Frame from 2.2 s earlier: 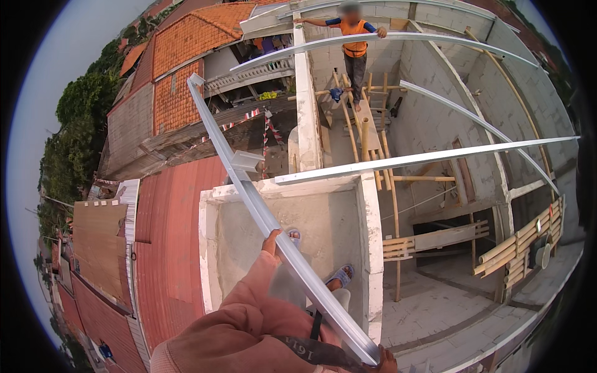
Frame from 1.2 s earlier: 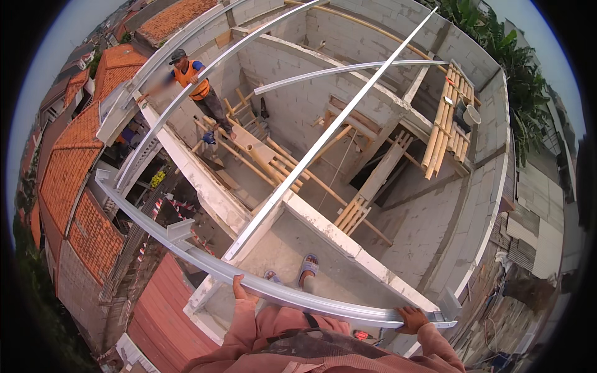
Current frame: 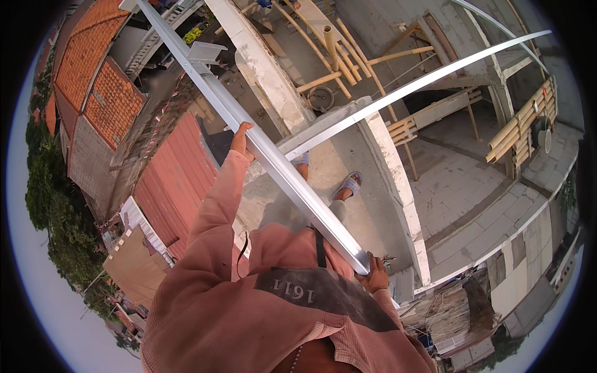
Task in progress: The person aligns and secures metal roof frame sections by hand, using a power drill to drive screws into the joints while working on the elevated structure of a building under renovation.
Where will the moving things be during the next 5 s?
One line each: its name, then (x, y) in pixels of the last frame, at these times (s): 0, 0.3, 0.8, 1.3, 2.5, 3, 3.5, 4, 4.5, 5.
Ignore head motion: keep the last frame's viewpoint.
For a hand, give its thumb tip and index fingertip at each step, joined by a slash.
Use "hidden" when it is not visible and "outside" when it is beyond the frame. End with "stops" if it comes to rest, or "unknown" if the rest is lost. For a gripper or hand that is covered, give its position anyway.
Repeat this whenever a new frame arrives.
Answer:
metal channel beam with brackets: (233, 114) (226, 90) (223, 64) (222, 66) (238, 70) (247, 76) (246, 79) (258, 91) (240, 99) (230, 129)
left hand: (252, 124)/(254, 125) (253, 113)/(254, 114) (241, 75)/(246, 80) (242, 86)/(237, 91) (259, 92)/(259, 96) (271, 98)/(270, 103) (271, 103)/(269, 105) (290, 124)/(286, 122) (278, 143)/(269, 134) (264, 162)/(259, 155)
right hand: (355, 276)/(372, 253) (344, 269)/(362, 246) (332, 239)/(348, 216) (322, 229)/(340, 209) (348, 249)/(363, 230) (353, 256)/(367, 237) (354, 257)/(369, 236) (360, 272)/(375, 254) (319, 166)/(323, 128) (326, 227)/(334, 209)

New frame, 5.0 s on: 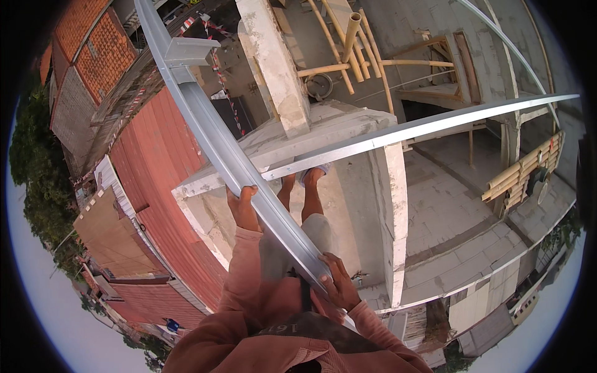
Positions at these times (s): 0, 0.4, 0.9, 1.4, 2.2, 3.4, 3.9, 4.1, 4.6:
metal channel beam with brackets: (210, 131) (200, 167) (191, 187) (188, 193) (175, 163) (204, 93) (212, 91) (212, 90) (201, 97)
long silver metal beam: (434, 123) (427, 127) (423, 107) (431, 95) (464, 86) stops
left hand: (252, 186)/(245, 172) (238, 214)/(236, 197) (224, 224)/(230, 208) (217, 229)/(226, 213) (226, 229)/(232, 209) (267, 197)/(260, 180) (277, 202)/(271, 189) (277, 201)/(270, 187) (269, 204)/(261, 184)
right hand: (317, 276)/(329, 254) (358, 151)/(345, 139) (367, 121)/(353, 112) (374, 110)/(360, 94) (366, 308)/(377, 276) (329, 310)/(347, 294) (326, 310)/(344, 295) (325, 309)/(343, 295) (327, 304)/(344, 289)

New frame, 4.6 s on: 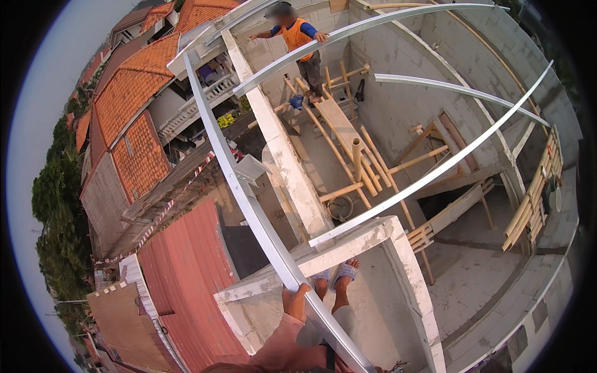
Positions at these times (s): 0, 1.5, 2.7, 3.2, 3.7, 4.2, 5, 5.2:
metal channel beam with brackets: (254, 214) (268, 202) (282, 162) (280, 162) (279, 157) (285, 165) (308, 204) (309, 207)
left hand: (308, 285)/(301, 274) (307, 257)/(303, 252) (282, 157)/(281, 157) (280, 158)/(283, 162) (310, 206)/(312, 207) (299, 178)/(298, 182) (295, 254)/(298, 255) (300, 247)/(302, 247)
right hand: outside/(378, 358) (359, 363)/(374, 347) (329, 280)/(346, 263) (327, 279)/(342, 265) (325, 283)/(347, 261) (333, 287)/(346, 264) (296, 209)/(310, 201) (292, 206)/(305, 201)

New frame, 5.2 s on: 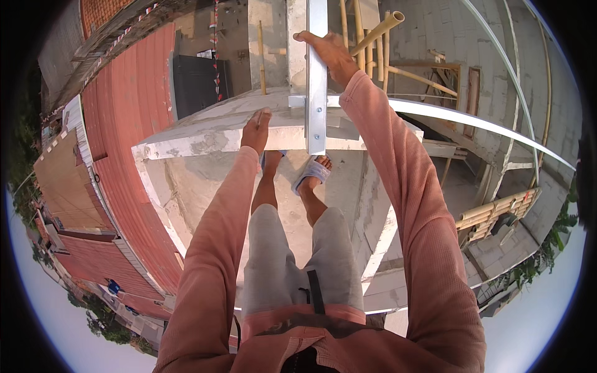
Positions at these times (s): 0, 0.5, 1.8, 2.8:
metal channel beam with brackets: (317, 51) (294, 65) (271, 48) (294, 39)
long silver metal beam: (452, 116) (452, 116) (427, 123) (384, 135)
left hand: (268, 106)/(269, 106) (279, 102)/(277, 90) (283, 95)/(281, 74) (282, 118)/(289, 110)
right hand: (295, 36)/(313, 40) (278, 30)/(272, 18) (267, 8)/(257, 4) (286, 11)/outside

